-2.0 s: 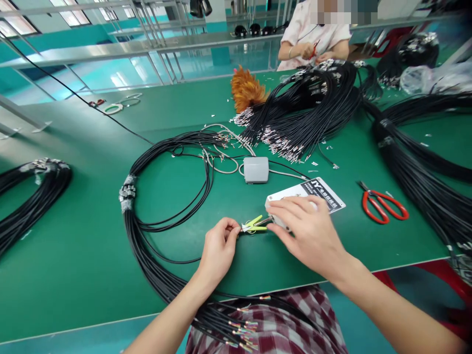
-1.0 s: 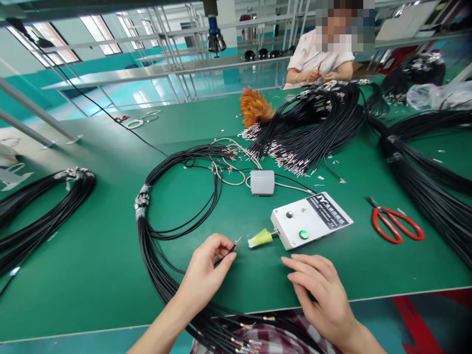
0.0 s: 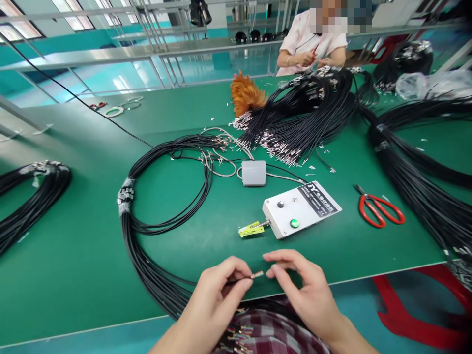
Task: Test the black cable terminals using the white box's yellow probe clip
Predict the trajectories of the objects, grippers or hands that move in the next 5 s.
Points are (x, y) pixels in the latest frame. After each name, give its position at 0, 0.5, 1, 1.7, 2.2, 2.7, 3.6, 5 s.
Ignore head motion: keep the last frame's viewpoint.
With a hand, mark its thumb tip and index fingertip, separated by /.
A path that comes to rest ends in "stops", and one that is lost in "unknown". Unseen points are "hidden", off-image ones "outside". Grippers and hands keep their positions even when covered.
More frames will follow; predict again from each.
black cable: (242, 280) (237, 266) (235, 262) (239, 262) (240, 261) (234, 246) (236, 235) (187, 188)
left hand: (249, 277)/(251, 286) (242, 265)/(244, 279) (239, 261)/(242, 257) (241, 258)/(240, 261) (241, 258)/(245, 270) (236, 242)/(237, 254) (237, 232)/(238, 242) (178, 172)/(174, 175)
right hand: (274, 266)/(268, 262) (249, 253)/(247, 256) (248, 254)/(243, 259) (237, 262)/(243, 271) (252, 263)/(251, 260) (253, 234)/(253, 233) (253, 229)/(254, 231) (290, 263)/(280, 265)

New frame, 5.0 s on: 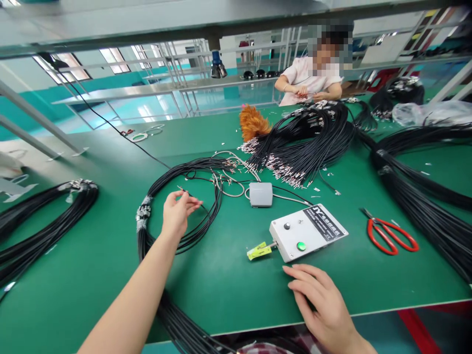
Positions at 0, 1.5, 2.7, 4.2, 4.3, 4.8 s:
left hand: (194, 192)/(190, 194) (247, 275)/(246, 288) (241, 274)/(247, 264) (247, 271)/(242, 283) (245, 269)/(241, 280) (243, 253)/(238, 261)
right hand: (300, 288)/(289, 289) (251, 270)/(252, 277) (245, 270)/(246, 273) (250, 279)/(250, 284) (257, 271)/(257, 277) (263, 250)/(259, 244)

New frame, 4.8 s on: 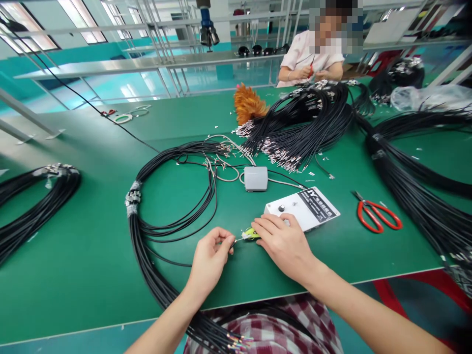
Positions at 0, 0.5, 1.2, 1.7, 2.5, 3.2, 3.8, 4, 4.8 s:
black cable: (175, 263) (178, 261) (179, 260) (172, 273) (159, 262) (189, 231) hidden hidden hidden
black cable: hidden hidden hidden hidden hidden hidden (233, 305) (181, 256) (177, 255)
left hand: (237, 235)/(232, 243) (241, 233)/(238, 240) (242, 231)/(239, 239) (232, 235)/(229, 244) (218, 242)/(218, 251) (195, 177)/(185, 161) (229, 300)/(237, 314) (242, 270)/(246, 280) (241, 257)/(244, 274)
right hand: (257, 232)/(253, 227) (259, 229)/(256, 231) (282, 232)/(277, 227) (302, 240)/(296, 244) (287, 266)/(277, 267) (288, 263)/(277, 262) (285, 265)/(276, 264) (276, 267)/(268, 264) (251, 247)/(249, 258)

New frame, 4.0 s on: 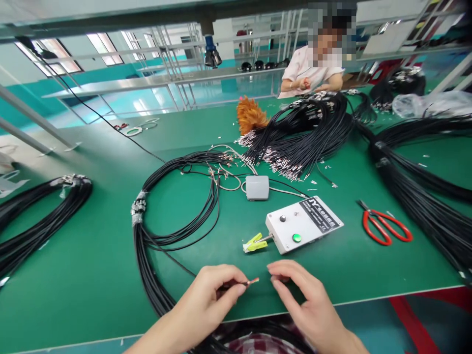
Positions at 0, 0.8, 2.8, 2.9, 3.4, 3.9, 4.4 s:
black cable: (181, 266) (177, 266) hidden (185, 259) (176, 280) (178, 282) (175, 277)
left hand: (242, 283)/(246, 293) (241, 269)/(244, 287) unknown
right hand: (277, 281)/(269, 277) (251, 258)/(249, 270) (236, 260)/(239, 262) (241, 262)/(243, 271) (257, 265)/(255, 273) (252, 255)/(254, 252) (254, 239)/(257, 241)

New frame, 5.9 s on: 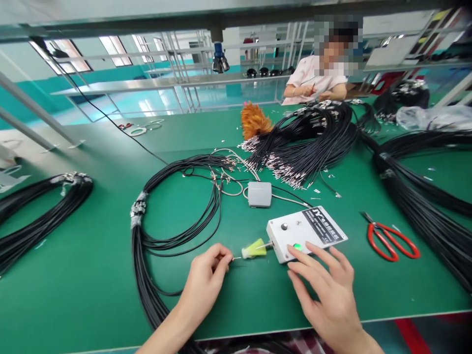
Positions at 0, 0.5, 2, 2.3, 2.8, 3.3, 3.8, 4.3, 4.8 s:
black cable: (170, 293) (169, 296) (179, 284) (179, 285) (168, 291) (198, 212) hidden hidden hidden
black cable: hidden hidden hidden hidden hidden hidden (212, 350) (180, 296) (177, 294)
left hand: (231, 254)/(231, 264) (231, 257)/(232, 267) (240, 249)/(241, 259) (238, 251)/(239, 260) (223, 269)/(226, 263) (195, 192)/(194, 188) (198, 350)/outside (245, 297)/(249, 307) (246, 284)/(250, 302)
right hand: (296, 269)/(291, 268) (259, 250)/(255, 247) (306, 253)/(300, 247) (304, 269)/(302, 272) (302, 293)/(293, 295) (299, 288)/(289, 289) (296, 294)/(287, 291) (270, 301)/(260, 296) (257, 276)/(253, 290)

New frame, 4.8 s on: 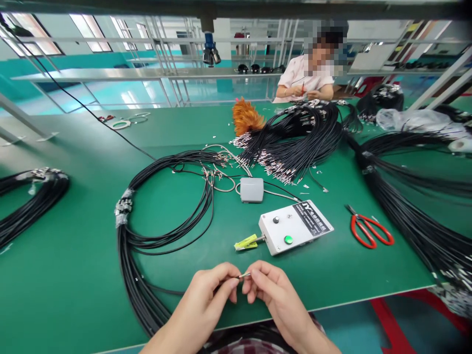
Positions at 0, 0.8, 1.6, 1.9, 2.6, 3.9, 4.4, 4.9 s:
left hand: (239, 277)/(243, 293) (236, 275)/(240, 280) (231, 272)/(235, 271) (228, 270)/(227, 267) (231, 273)/(229, 264) (235, 264)/(230, 270) (244, 266)/(242, 264) (234, 262)/(230, 269)
right hand: (250, 268)/(246, 282) (246, 262)/(245, 268) (234, 268)/(232, 271) (233, 277)/(234, 275) (224, 271)/(228, 278) (232, 264)/(234, 273) stops

